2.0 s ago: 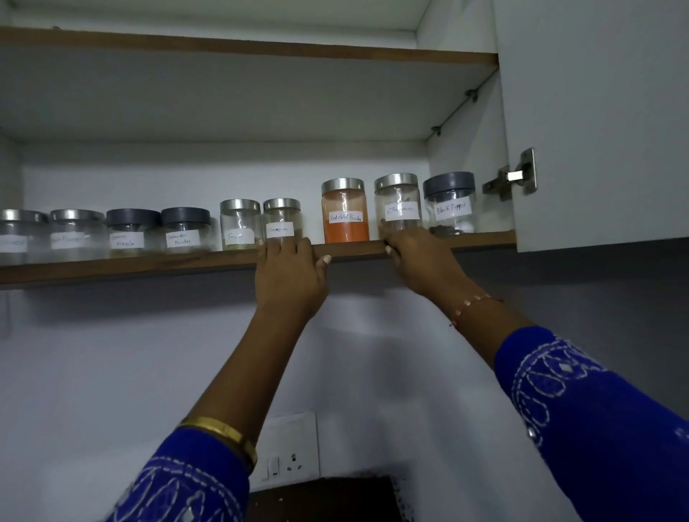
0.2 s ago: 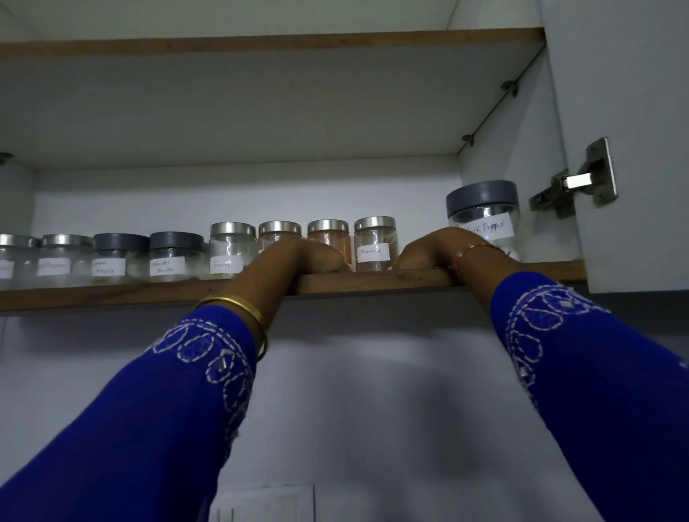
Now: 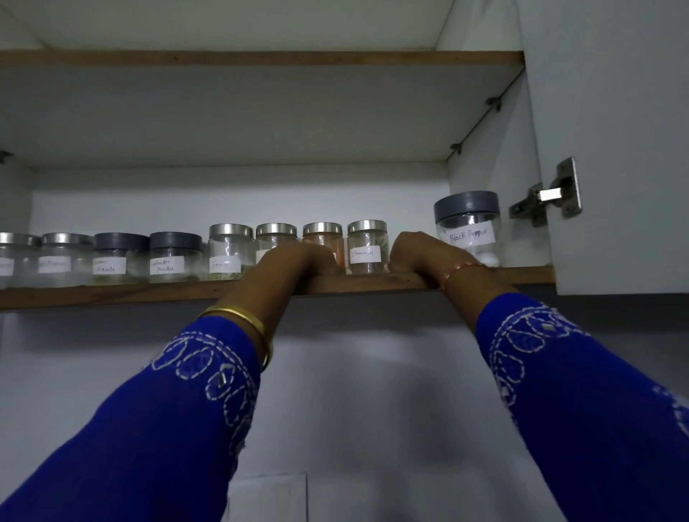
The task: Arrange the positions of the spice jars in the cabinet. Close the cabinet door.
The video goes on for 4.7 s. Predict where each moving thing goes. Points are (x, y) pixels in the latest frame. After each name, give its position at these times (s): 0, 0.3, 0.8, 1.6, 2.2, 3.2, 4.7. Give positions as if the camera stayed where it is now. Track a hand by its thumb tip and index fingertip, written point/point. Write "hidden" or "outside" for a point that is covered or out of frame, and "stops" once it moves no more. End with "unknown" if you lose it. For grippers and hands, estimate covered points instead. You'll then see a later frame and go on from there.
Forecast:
grey-lidded black pepper jar: (468, 227) (468, 227) (470, 225) (434, 241) (430, 244) stops
left hand: (345, 276)/(332, 279) (339, 251)/(322, 272) (378, 291)/(364, 272) (419, 275)/(420, 282) (414, 250)/(405, 252) (254, 331)/(268, 307) unknown
right hand: (384, 258)/(390, 263) (400, 248)/(419, 279) (439, 264)/(436, 255) (445, 276)/(444, 273) (437, 273)/(440, 275) (370, 269)/(374, 245) unknown

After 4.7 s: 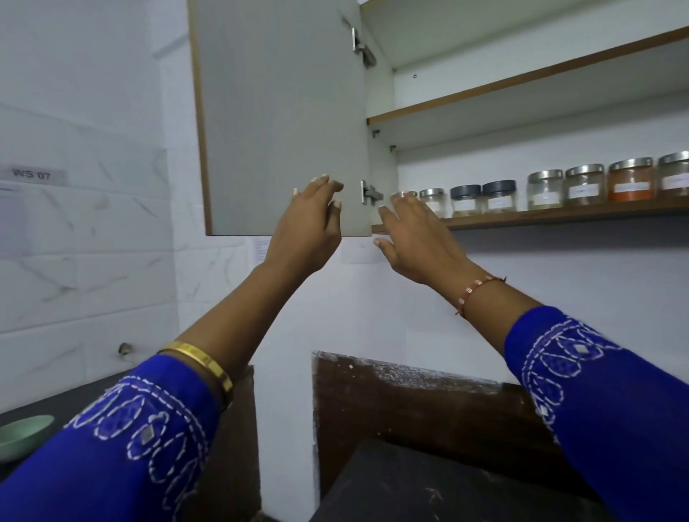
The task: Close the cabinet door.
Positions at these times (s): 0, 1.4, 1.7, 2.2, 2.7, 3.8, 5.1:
wooden cabinet door: (282, 113) (258, 104) (314, 91) (461, 99) (501, 129) (465, 167) outside
left hand: (331, 200)/(339, 184) (263, 142)/(255, 122) (329, 135)/(312, 98) (498, 161)/(460, 109) (561, 186)/(538, 144) (529, 226)/(533, 192) outside
right hand: (377, 236)/(386, 204) (233, 228)/(264, 174) (304, 220)/(329, 169) (473, 204)/(475, 193) (550, 215)/(545, 202) (560, 219)/(570, 218) outside

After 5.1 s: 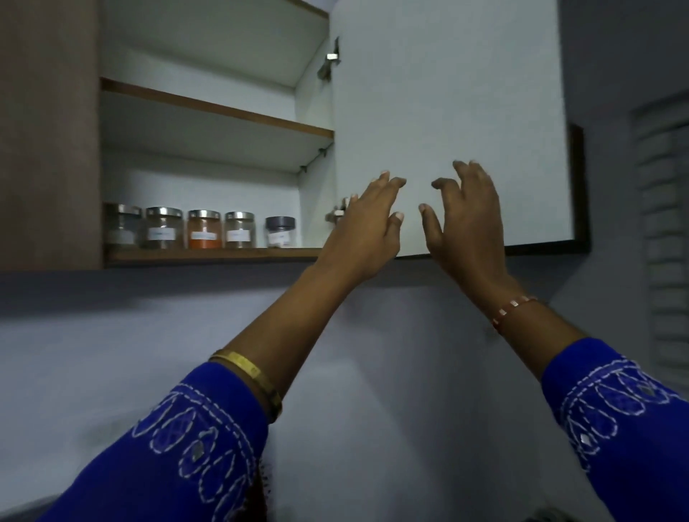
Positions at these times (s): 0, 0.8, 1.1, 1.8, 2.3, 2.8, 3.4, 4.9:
wooden cabinet door with white scuff: (452, 118) (477, 111) (474, 116) (357, 100) (244, 129) (199, 152) (194, 175) (189, 178)
left hand: (397, 211)/(402, 175) (579, 151)/(538, 92) (553, 153)/(520, 87) (363, 156)/(341, 76) (165, 191)/(160, 151) (106, 219)/(101, 195) (99, 261)/(96, 223) (99, 283)/(102, 238)
right hand: (429, 205)/(441, 192) (536, 215)/(543, 196) (526, 216)/(529, 203) (317, 226)/(361, 172) (160, 251)/(181, 203) (148, 272)/(149, 227) (141, 257)/(145, 230) (155, 292)/(142, 244)

